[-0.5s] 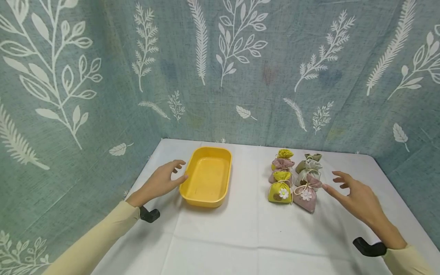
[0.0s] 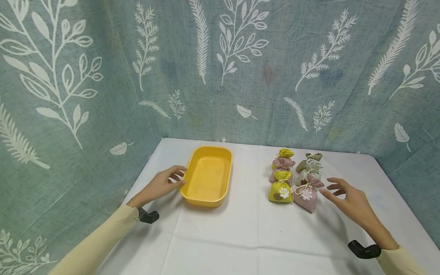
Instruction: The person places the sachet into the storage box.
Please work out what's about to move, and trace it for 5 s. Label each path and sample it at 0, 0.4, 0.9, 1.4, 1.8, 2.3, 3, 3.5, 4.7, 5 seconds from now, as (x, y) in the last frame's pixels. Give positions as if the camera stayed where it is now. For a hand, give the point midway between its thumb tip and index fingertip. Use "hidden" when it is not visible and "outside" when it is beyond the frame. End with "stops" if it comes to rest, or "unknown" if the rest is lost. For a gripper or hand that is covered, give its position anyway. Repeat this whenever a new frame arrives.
pink sachet with white flower: (307, 196) (307, 196) (306, 196) (306, 196) (307, 196) (309, 192) (298, 185) (284, 179) (253, 165) (241, 159)
right hand: (315, 184) (309, 187) (302, 188) (301, 190) (301, 189) (304, 186) (292, 178) (281, 174) (247, 161) (235, 155)

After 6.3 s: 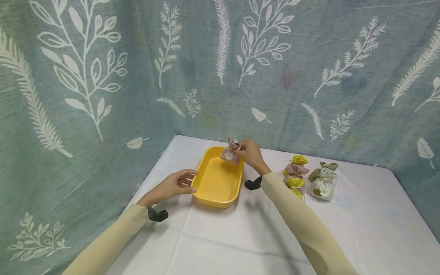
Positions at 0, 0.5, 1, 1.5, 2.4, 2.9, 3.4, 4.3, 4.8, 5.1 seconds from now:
pink sachet with white flower: (231, 154) (235, 158) (240, 159) stops
yellow sachet with white flower: (296, 187) (296, 187) (296, 187) (296, 187) (296, 187) (296, 187) (296, 187) (301, 200) (307, 201) (307, 198)
right hand: (225, 152) (227, 154) (235, 152) (253, 157) (289, 174) (298, 182) (291, 192) (286, 196) stops

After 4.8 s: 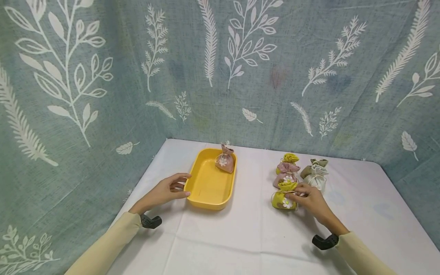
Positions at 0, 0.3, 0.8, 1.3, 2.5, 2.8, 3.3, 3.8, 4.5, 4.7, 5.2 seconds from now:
yellow sachet with white flower: (285, 197) (283, 195) (281, 188) (272, 182) (243, 169) (233, 168) (220, 166) (211, 162) stops
right hand: (279, 197) (277, 194) (276, 187) (267, 181) (236, 167) (225, 165) (215, 165) (203, 161) (201, 160) (204, 156) (232, 154)

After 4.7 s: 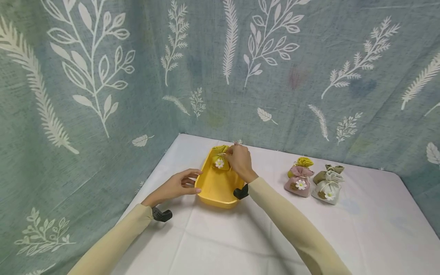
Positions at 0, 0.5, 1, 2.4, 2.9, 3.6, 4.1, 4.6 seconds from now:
right hand: (217, 154) (246, 154) (277, 162) (334, 183) (325, 184) stops

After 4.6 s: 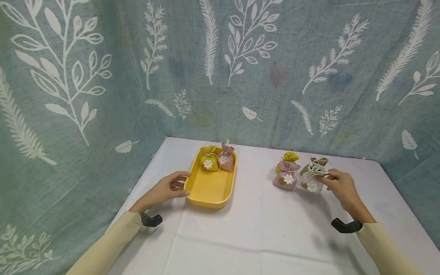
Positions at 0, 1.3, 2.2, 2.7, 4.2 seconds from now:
pale gray sachet with white flower: (313, 180) (290, 172) (262, 169) (244, 165) (222, 168)
right hand: (308, 177) (284, 167) (256, 166) (238, 163) (218, 165)

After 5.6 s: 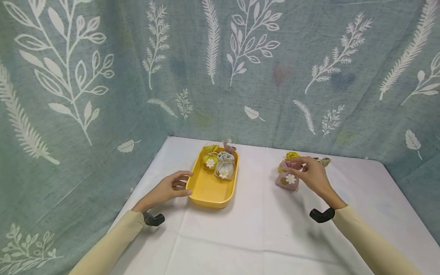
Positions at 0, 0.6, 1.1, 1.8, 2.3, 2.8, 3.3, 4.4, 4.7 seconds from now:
pink sachet with white flower: (288, 178) (288, 178) (289, 177) (287, 178) (280, 176) (273, 172) (259, 170) (219, 175) (217, 177)
right hand: (281, 166) (292, 168) (285, 171) (283, 175) (276, 171) (272, 170) (258, 168) (218, 170) (216, 172)

